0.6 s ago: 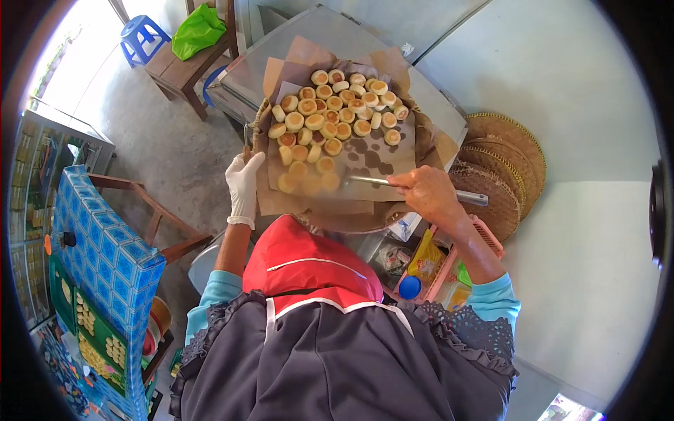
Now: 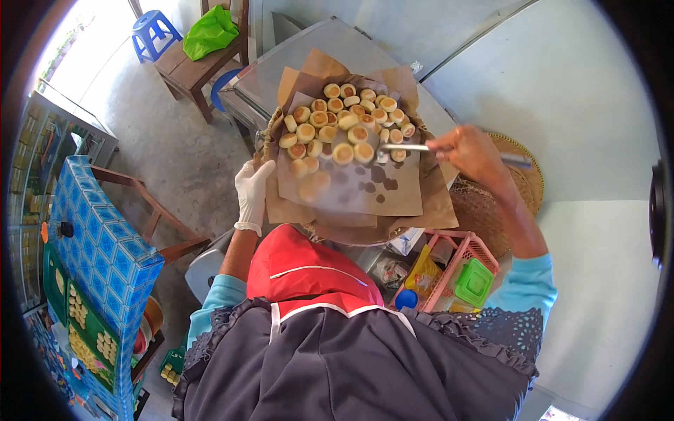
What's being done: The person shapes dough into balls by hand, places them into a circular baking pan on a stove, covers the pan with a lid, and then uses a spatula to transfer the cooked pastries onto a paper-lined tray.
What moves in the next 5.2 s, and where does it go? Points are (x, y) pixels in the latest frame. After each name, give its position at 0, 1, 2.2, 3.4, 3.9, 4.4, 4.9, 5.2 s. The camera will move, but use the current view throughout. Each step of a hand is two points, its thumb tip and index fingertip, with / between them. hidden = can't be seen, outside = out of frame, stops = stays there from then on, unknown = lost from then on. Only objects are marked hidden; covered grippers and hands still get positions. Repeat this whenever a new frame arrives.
metal spatula: (436, 148) (466, 114) (449, 169) (464, 186) (451, 159) (449, 175) (424, 189) (417, 190)
small round golden pastry: (363, 153) (387, 171) (397, 136) (409, 147) hidden hidden hidden hidden
small round golden pastry: (398, 154) (398, 154) (405, 120) hidden hidden hidden hidden hidden
right hand: (441, 157)/(433, 147) (465, 109)/(463, 109) (449, 179)/(444, 170) (471, 182)/(470, 182) (449, 154)/(450, 158) (450, 167)/(445, 167) (430, 187)/(420, 185) (423, 190)/(417, 188)

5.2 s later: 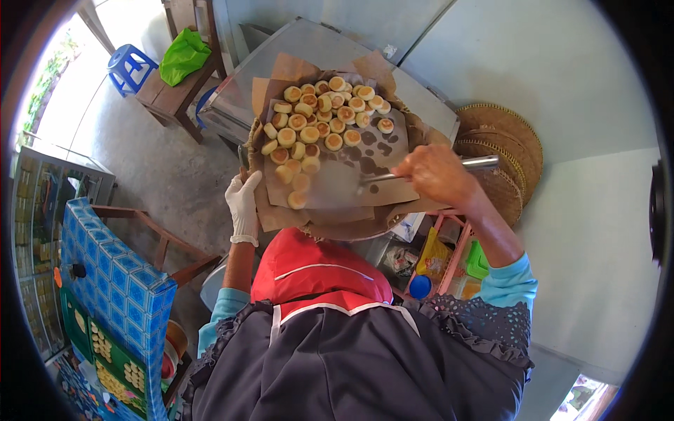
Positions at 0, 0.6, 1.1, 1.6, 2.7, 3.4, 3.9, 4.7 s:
metal spatula: (403, 175) (392, 182) (401, 142) (437, 141) (435, 132) (420, 133) (406, 167) (389, 198)
small round golden pastry: (311, 165) (313, 165) (335, 154) (352, 135) (352, 135) (352, 135) (352, 135) hidden
left hand: (256, 173)/(256, 170) (255, 173)/(255, 172) (254, 173)/(253, 171) (245, 173)/(248, 179) (238, 183)/(241, 189) (226, 180)/(230, 181) (292, 170)/(294, 166) (376, 205)/(368, 185)
right hand: (410, 173)/(404, 172) (396, 186)/(388, 182) (399, 148)/(393, 143) (441, 142)/(436, 135) (436, 124)/(436, 127) (445, 179)/(441, 158) (394, 217)/(404, 196) (368, 329)/(383, 323)

